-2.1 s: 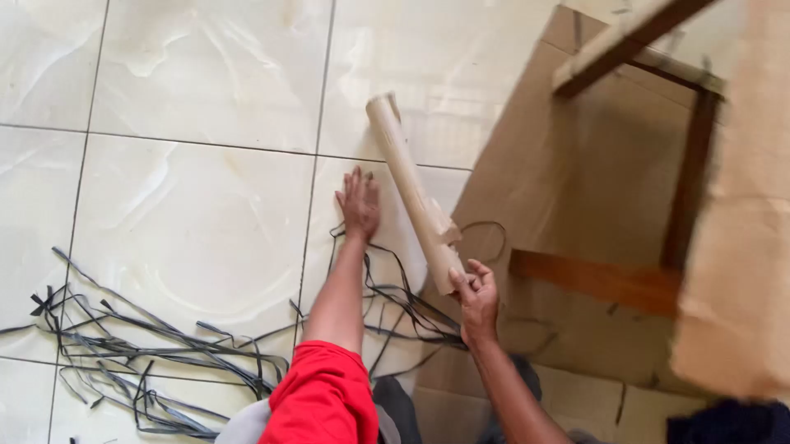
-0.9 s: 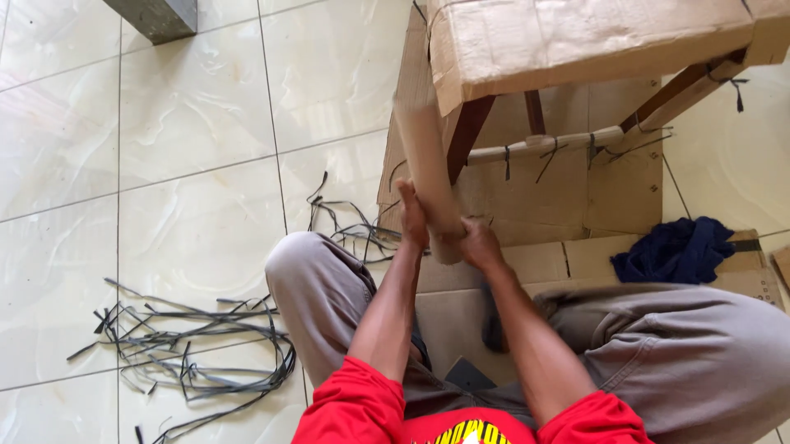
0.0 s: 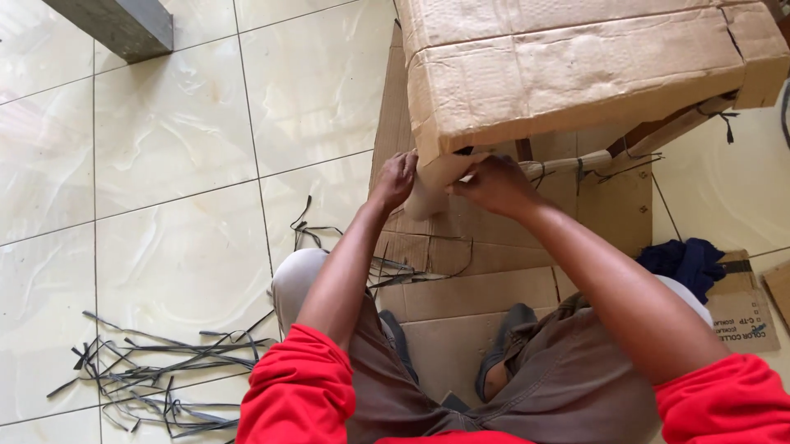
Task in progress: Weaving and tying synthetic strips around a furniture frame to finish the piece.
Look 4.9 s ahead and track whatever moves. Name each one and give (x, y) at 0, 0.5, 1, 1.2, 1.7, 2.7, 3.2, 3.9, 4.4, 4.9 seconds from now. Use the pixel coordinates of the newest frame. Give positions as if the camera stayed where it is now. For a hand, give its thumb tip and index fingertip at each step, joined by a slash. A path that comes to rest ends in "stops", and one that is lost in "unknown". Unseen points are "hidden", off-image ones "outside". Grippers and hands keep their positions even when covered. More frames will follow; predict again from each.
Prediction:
rolled cardboard sleeve: (433, 183) (438, 177) (440, 177) (445, 173) (448, 174) hidden hidden hidden hidden hidden
left hand: (415, 151)/(420, 165) (411, 145)/(423, 153) (416, 150)/(430, 144) (434, 152)/(438, 141) (462, 152)/(446, 157) (454, 154)/(456, 149) (490, 162)/(483, 144) (486, 170)/(475, 143) (482, 162)/(476, 144) (497, 186)/(486, 175)
right hand: (453, 187)/(464, 185) (448, 174)/(462, 182) (453, 172)/(468, 181) (452, 170)/(469, 174) (451, 164)/(460, 173) (430, 147)/(453, 156) (453, 150)/(468, 142) (467, 146)/(482, 144) (470, 145)/(485, 147) (482, 178)/(506, 166)

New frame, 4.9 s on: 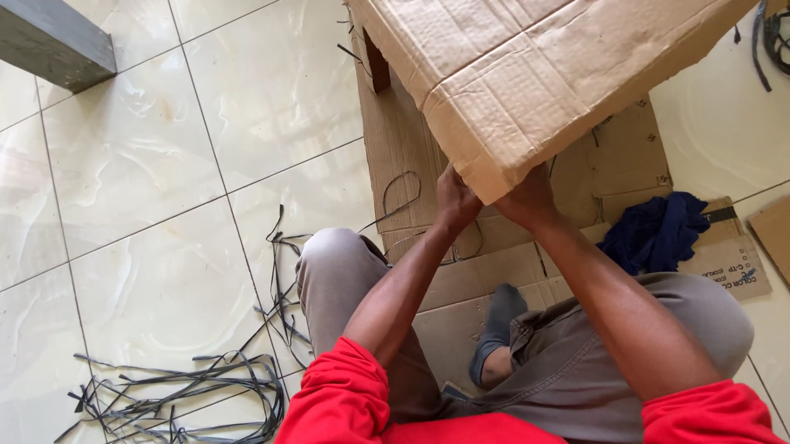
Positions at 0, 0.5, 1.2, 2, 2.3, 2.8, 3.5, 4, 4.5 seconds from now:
black plastic strip: (274, 257) (274, 257) (274, 257) (274, 257) (274, 257) (274, 257) (284, 265) (232, 256) (238, 263)
left hand: (494, 180)/(481, 170) (497, 192)/(486, 156) (410, 230)/(400, 204) (379, 287)/(370, 271) (380, 286)/(374, 272) (365, 289)/(358, 279) (344, 320)/(329, 317) (247, 305)/(241, 302) (249, 328)/(240, 324)
right hand: (479, 176)/(501, 159) (468, 195)/(497, 161) (470, 266)/(491, 265) (397, 241)/(397, 223) (379, 244)/(379, 225) (367, 266)/(363, 255) (352, 276)/(350, 268) (320, 283)/(318, 281) (358, 328)/(345, 319)

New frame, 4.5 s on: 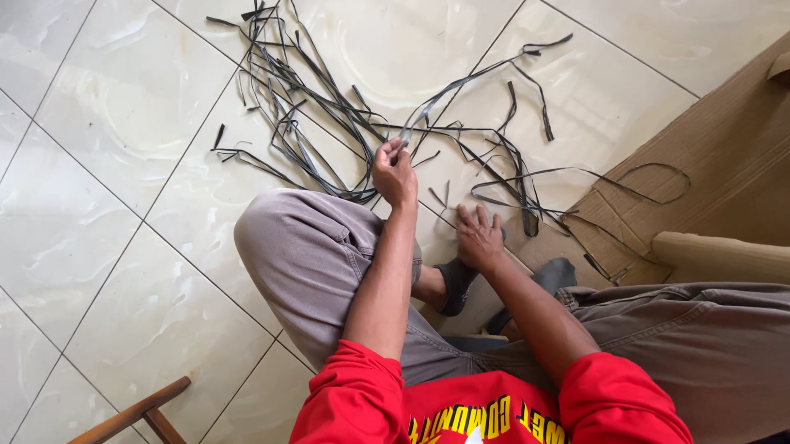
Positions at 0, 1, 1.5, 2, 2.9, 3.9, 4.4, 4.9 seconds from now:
black plastic strip: (454, 84) (474, 84) stops
black plastic strip: (484, 165) (484, 165) (480, 161) (508, 176) (684, 295) (746, 421) (766, 425) outside
left hand: (403, 152)/(399, 140) (431, 188)/(422, 166) (449, 193)/(463, 164) (489, 168)/(492, 169) (658, 270)/(660, 254) (627, 364)/(626, 355) (624, 336)/(619, 319) outside
right hand: (465, 241)/(460, 220) (511, 203)/(512, 184) (520, 206)/(520, 195) (535, 191)/(535, 183) (687, 247)/(684, 249) (756, 380)/(746, 379) (762, 412)/(781, 413) outside

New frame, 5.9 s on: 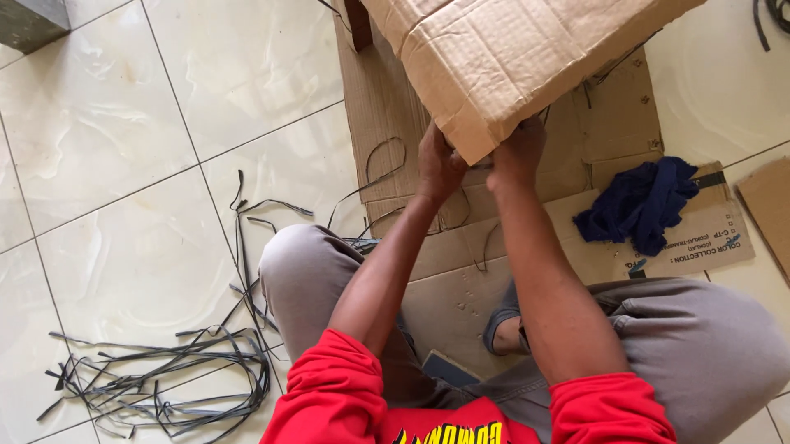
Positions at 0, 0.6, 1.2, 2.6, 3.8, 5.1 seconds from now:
black plastic strip: (481, 166) (495, 147) (409, 87) (435, 127) (447, 136) (445, 148)
left hand: (481, 138)/(463, 127) (480, 150)/(454, 124) (465, 142)/(440, 108) (424, 121)/(429, 124) (440, 136)/(443, 139) (443, 151)/(442, 147)
right hand: (493, 113)/(495, 119) (506, 81)/(513, 90) (498, 109)/(491, 119) (446, 131)/(477, 122) (483, 149)/(480, 140) (459, 157)/(456, 163)

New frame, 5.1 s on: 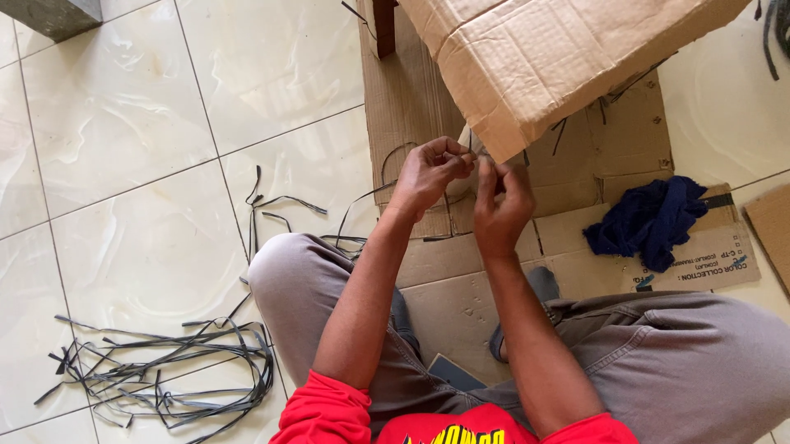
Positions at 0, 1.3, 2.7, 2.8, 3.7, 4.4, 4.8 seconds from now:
black plastic strip: (473, 153) (467, 158) (483, 181) (482, 179) (478, 160) (479, 153) (481, 153)
left hand: (469, 156)/(467, 153) (467, 167)/(467, 161) (476, 162)/(478, 170) (475, 162)/(476, 169) (476, 170)/(473, 175) (482, 158)/(477, 159) (482, 155)/(484, 159)
right hand: (487, 162)/(483, 168) (470, 162)/(469, 169) (490, 204)/(492, 210) (492, 203)/(492, 207) (493, 176)/(484, 170) (484, 165)/(491, 170) (488, 162)/(492, 173)

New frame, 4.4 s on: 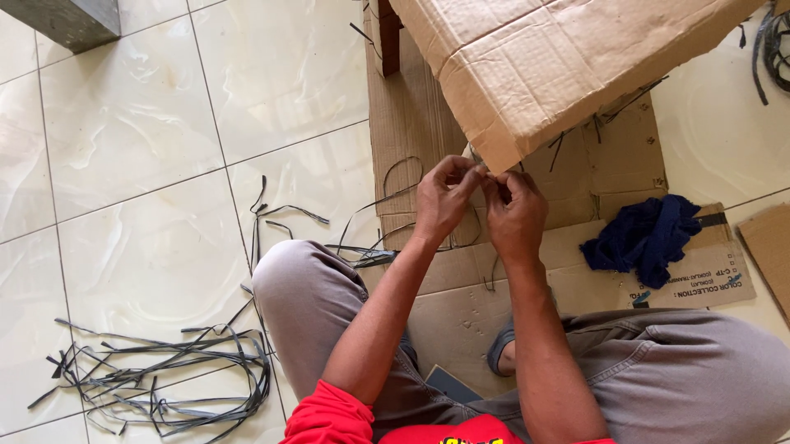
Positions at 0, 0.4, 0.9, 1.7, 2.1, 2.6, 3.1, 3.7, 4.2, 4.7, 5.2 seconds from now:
black plastic strip: (480, 165) (482, 165) (482, 160) (481, 168) (475, 154) (483, 169) (492, 176) stops
left hand: (483, 170)/(478, 171) (483, 167)/(485, 171) (482, 168)/(481, 170) (473, 172)/(469, 167) (467, 153)/(466, 156) (476, 168)/(480, 168) (467, 153)/(471, 157) (479, 169)/(482, 171) (478, 175)/(483, 177) (489, 176)/(487, 178) (486, 170)/(484, 173)
right hand: (485, 177)/(492, 182) (488, 173)/(492, 185) (493, 172)/(492, 177) (495, 177)/(503, 181) (525, 161)/(520, 162) (519, 164)/(519, 164) (511, 180)/(510, 181) (517, 172)/(519, 173) (509, 184)/(509, 183) (497, 181)/(491, 182) (499, 176)/(497, 179)

